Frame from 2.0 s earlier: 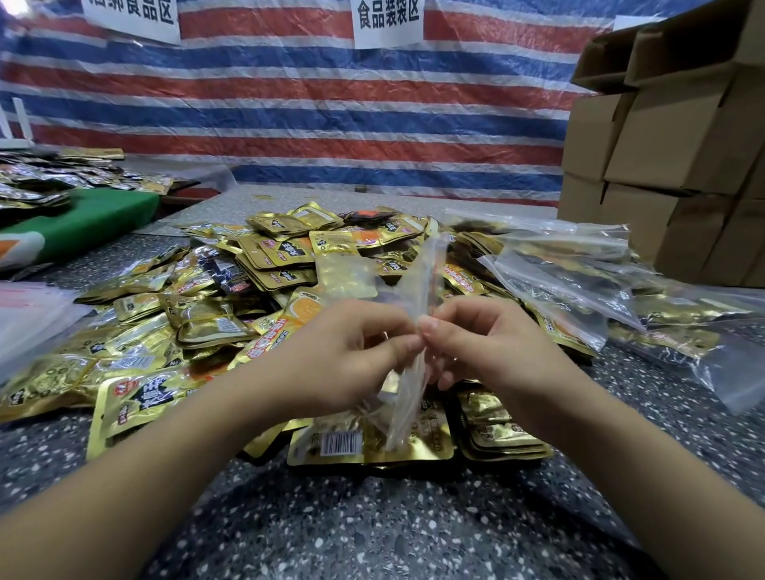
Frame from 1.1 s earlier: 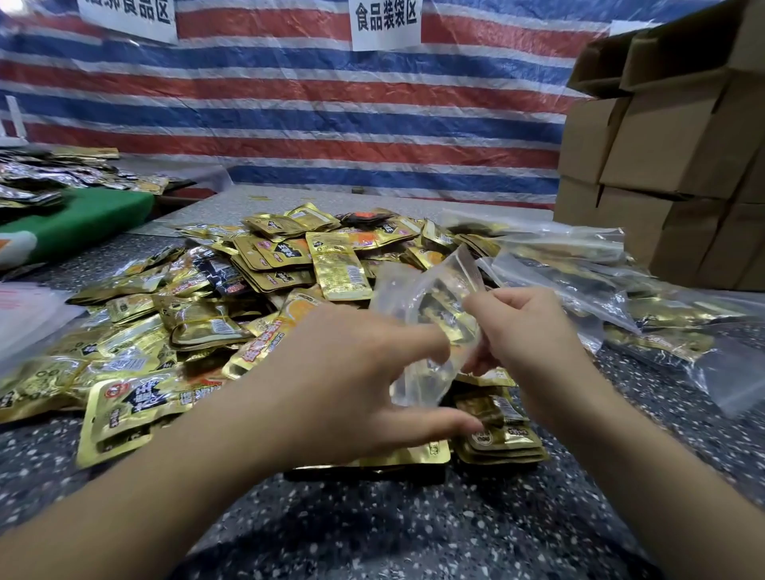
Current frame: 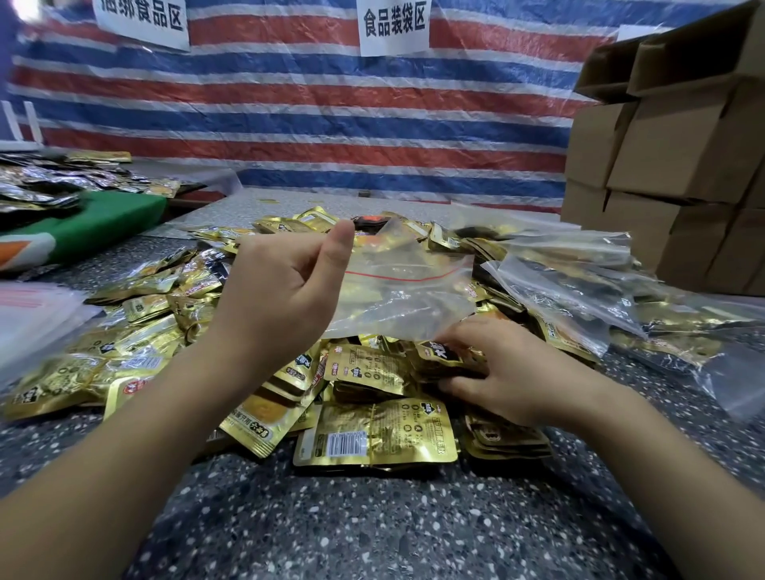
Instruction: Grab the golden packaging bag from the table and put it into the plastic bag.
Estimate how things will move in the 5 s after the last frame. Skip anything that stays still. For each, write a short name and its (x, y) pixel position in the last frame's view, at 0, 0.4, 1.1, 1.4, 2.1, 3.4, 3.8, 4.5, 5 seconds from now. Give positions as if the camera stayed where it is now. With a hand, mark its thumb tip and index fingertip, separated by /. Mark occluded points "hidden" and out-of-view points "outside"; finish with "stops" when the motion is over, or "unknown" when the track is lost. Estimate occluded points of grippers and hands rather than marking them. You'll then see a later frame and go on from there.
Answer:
clear zip bag: (394, 293) (402, 278) (407, 324) (405, 328) (418, 319) (410, 304) (405, 317) (379, 344) (377, 361)
bundle of golden snack packets: (448, 356) (508, 289) (454, 305) (445, 316) (449, 337) (440, 394) (432, 401) (389, 405) (381, 427)
bundle of golden snack packets: (502, 433) (502, 433) (502, 433) (502, 433) (502, 433) (502, 433) (502, 433) (492, 394) (504, 325)
left hand: (342, 221)/(303, 295) (345, 252)/(315, 303) (387, 295)/(358, 326) (401, 287)/(395, 266) (380, 263)/(401, 271) (316, 190)/(346, 215) (319, 197)/(346, 226) (333, 207)/(347, 243) (356, 228)/(369, 268)
right hand: (437, 378)/(426, 338) (504, 280)/(494, 285) (467, 319)/(447, 301) (459, 330)/(438, 309) (461, 306)/(447, 274) (481, 256)/(454, 281) (492, 243)/(436, 308) (453, 373)/(509, 387) (484, 309)/(498, 327)

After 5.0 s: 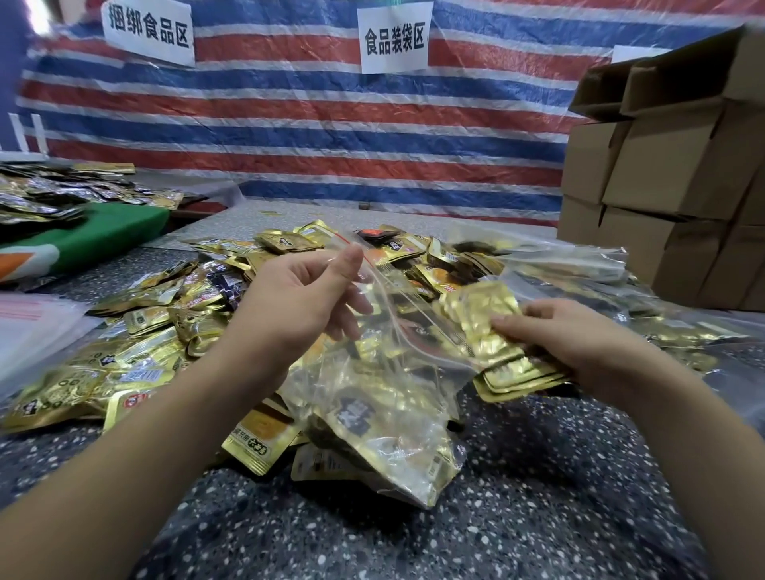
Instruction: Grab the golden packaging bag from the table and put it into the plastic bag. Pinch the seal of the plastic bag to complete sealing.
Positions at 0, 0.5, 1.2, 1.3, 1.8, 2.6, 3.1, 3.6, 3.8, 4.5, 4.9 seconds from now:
clear zip bag: (377, 377) (382, 393) (376, 393) (376, 393) (384, 414) (413, 442) (396, 388) (423, 277) (422, 224) (413, 337) (412, 324)
bundle of golden snack packets: (380, 445) (380, 458) (386, 455) (386, 455) (384, 482) (396, 502) (415, 470) (429, 386) (433, 350) (412, 428) (411, 415)
bundle of golden snack packets: (502, 341) (499, 268) (485, 271) (480, 274) (425, 325) (448, 430) (396, 382) (425, 310) (424, 264) (411, 337) (413, 328)
left hand: (357, 246)/(369, 284) (373, 278)/(379, 304) (364, 273)/(376, 290) (368, 271)/(382, 286) (380, 276)/(383, 316) (419, 294)/(422, 343) (362, 244)/(390, 294) (369, 136)/(401, 184) (363, 44)/(406, 105) (417, 178)/(426, 201) (417, 171)/(427, 196)
right hand: (482, 325)/(496, 342) (502, 278)/(477, 269) (459, 298)/(454, 281) (457, 301)/(447, 287) (430, 329)/(410, 321) (432, 425)/(433, 428) (437, 355)/(457, 367) (491, 205)/(500, 200) (511, 125)/(523, 119) (416, 179)/(424, 196) (426, 185)/(433, 208)

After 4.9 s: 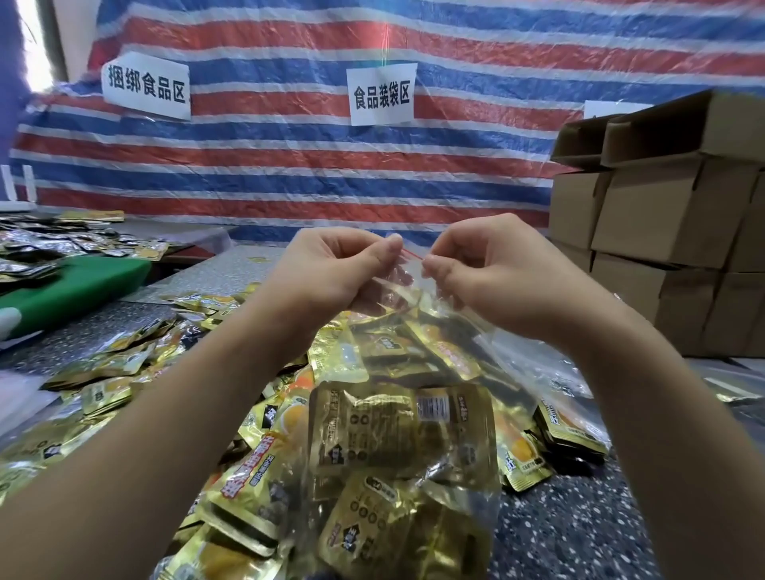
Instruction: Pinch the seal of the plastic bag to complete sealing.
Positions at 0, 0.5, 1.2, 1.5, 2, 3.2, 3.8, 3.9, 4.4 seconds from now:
clear zip bag: (400, 413) (405, 409) (403, 421) (403, 420) (404, 415) (400, 404) (352, 354) (341, 342) (336, 328)
bundle of golden snack packets: (400, 532) (402, 536) (400, 538) (401, 545) (400, 548) (386, 541) (330, 484) (325, 466) (316, 448)
bundle of golden snack packets: (400, 428) (406, 433) (403, 436) (402, 438) (403, 441) (401, 429) (343, 379) (331, 370) (315, 356)
left hand: (401, 243)/(413, 266) (395, 248)/(406, 267) (402, 254)/(407, 271) (397, 246)/(406, 267) (395, 233)/(404, 256) (407, 233)/(416, 254) (324, 173)/(340, 197) (305, 164)/(324, 191) (281, 151)/(296, 176)
right hand: (411, 256)/(420, 280) (401, 260)/(412, 286) (403, 260)/(409, 281) (406, 260)/(411, 280) (418, 248)/(423, 272) (417, 235)/(421, 264) (430, 234)/(437, 263) (433, 234)/(440, 264) (456, 240)/(468, 262)

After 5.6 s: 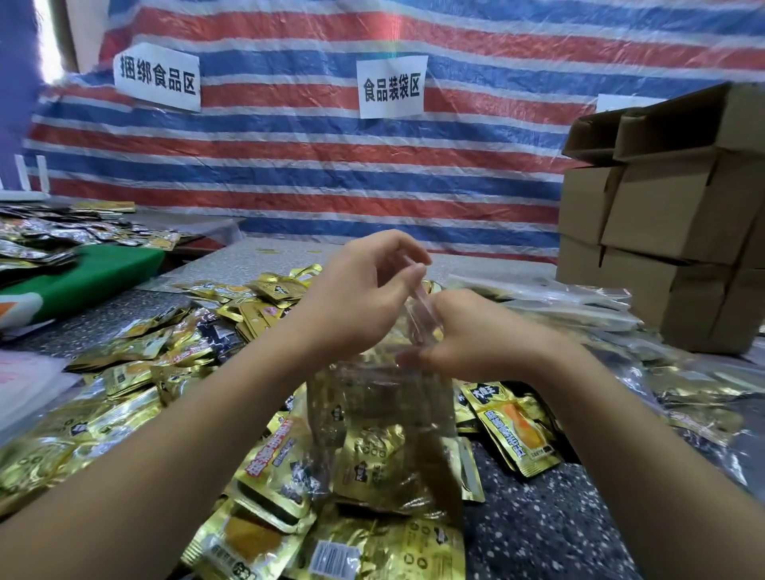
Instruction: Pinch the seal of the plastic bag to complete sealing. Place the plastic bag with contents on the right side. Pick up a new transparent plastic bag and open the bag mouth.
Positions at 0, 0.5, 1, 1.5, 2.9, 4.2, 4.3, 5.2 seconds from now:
clear zip bag: (385, 401) (483, 255) (501, 303) stops
bundle of golden snack packets: (394, 469) (439, 251) hidden hidden hidden hidden hidden hidden
clear zip bag: hidden hidden hidden hidden hidden outside outside (446, 361)
left hand: (420, 263)/(426, 259) (384, 217)/(385, 218) (395, 242)/(401, 260) (395, 245)/(400, 264) (305, 347)/(292, 390) (31, 359)/(49, 349) (77, 334)/(99, 322) (428, 426)/(428, 397)
right hand: (396, 355)/(424, 354) (484, 250)/(473, 259) (460, 275)/(439, 284) (476, 267)/(465, 275) (423, 352)/(444, 408) (360, 407)/(405, 470) (360, 406)/(404, 466) (418, 392)/(408, 402)

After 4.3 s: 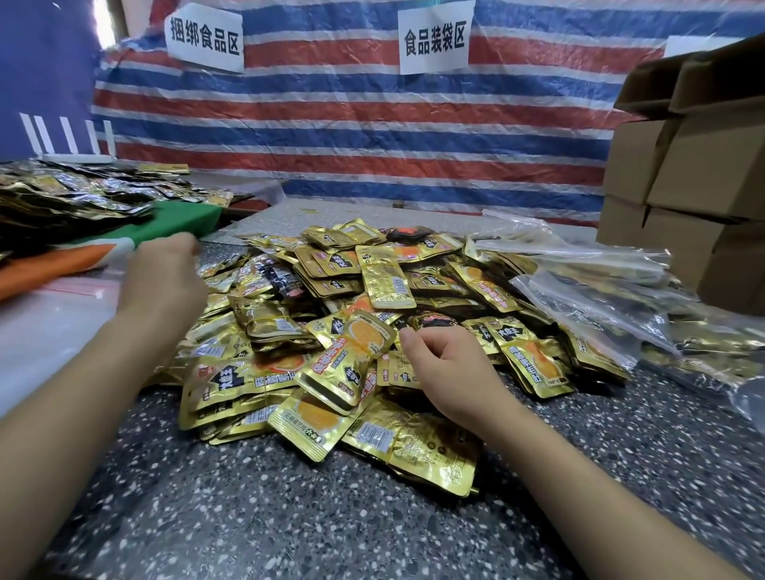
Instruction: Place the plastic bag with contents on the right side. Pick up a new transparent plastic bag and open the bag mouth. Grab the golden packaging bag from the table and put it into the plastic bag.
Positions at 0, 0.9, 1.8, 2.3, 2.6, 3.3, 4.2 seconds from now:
clear zip bag: (66, 329) (475, 293) (438, 298) (447, 300) (448, 312) (461, 299) (448, 280)
left hand: (176, 263)/(190, 255) (456, 340)/(458, 320) (437, 320)/(411, 332) (440, 339)/(418, 345) (436, 333)/(431, 357) (450, 325)/(446, 295) (383, 289)/(380, 298)
right hand: (400, 326)/(435, 371) (449, 322)/(439, 329) (431, 317)/(429, 313) (432, 331)/(419, 332) (435, 326)/(431, 330) (478, 298)/(478, 317) (398, 446)/(443, 427)

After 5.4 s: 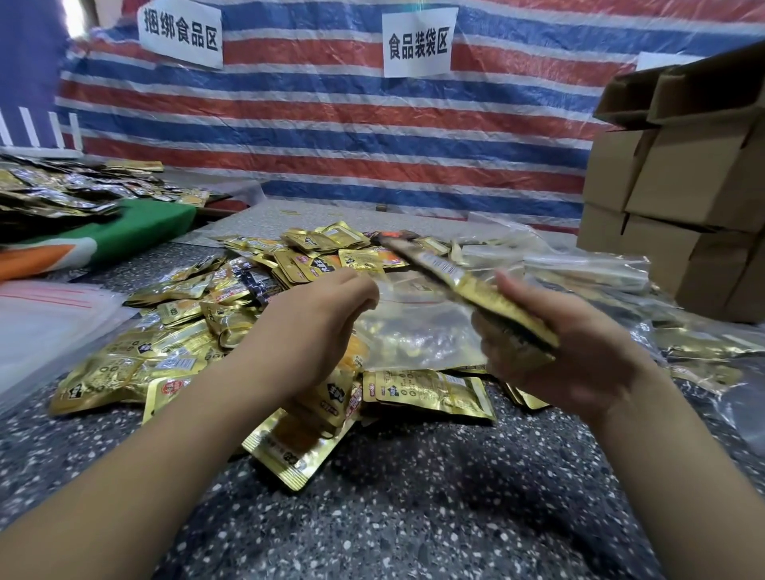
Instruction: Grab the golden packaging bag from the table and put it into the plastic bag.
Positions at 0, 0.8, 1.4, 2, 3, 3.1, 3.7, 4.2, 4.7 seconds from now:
clear zip bag: (424, 323) (442, 351) (422, 334) (423, 328) (421, 292) (415, 290) (411, 306) (398, 284) (368, 290)
bundle of golden snack packets: (476, 297) (500, 249) (462, 308) (429, 364) (407, 347) (398, 347) (387, 373) (382, 346) (356, 357)
bundle of golden snack packets: (428, 395) (428, 395) (428, 395) (428, 395) (428, 395) (428, 395) (430, 403) (448, 380) (483, 339)
left hand: (366, 300)/(375, 301) (376, 320)/(393, 321) (390, 310)/(394, 296) (374, 274)/(373, 263) (349, 217)/(375, 252) (346, 215)/(372, 251) (334, 217)/(356, 247) (316, 206)/(340, 238) (302, 194)/(327, 227)
right hand: (494, 278)/(466, 308) (474, 300)/(479, 260) (480, 338)/(478, 336) (455, 323)/(460, 316) (489, 270)/(490, 257) (488, 269)/(487, 259) (447, 412)/(431, 378) (473, 396)/(466, 384) (484, 340)/(507, 354)

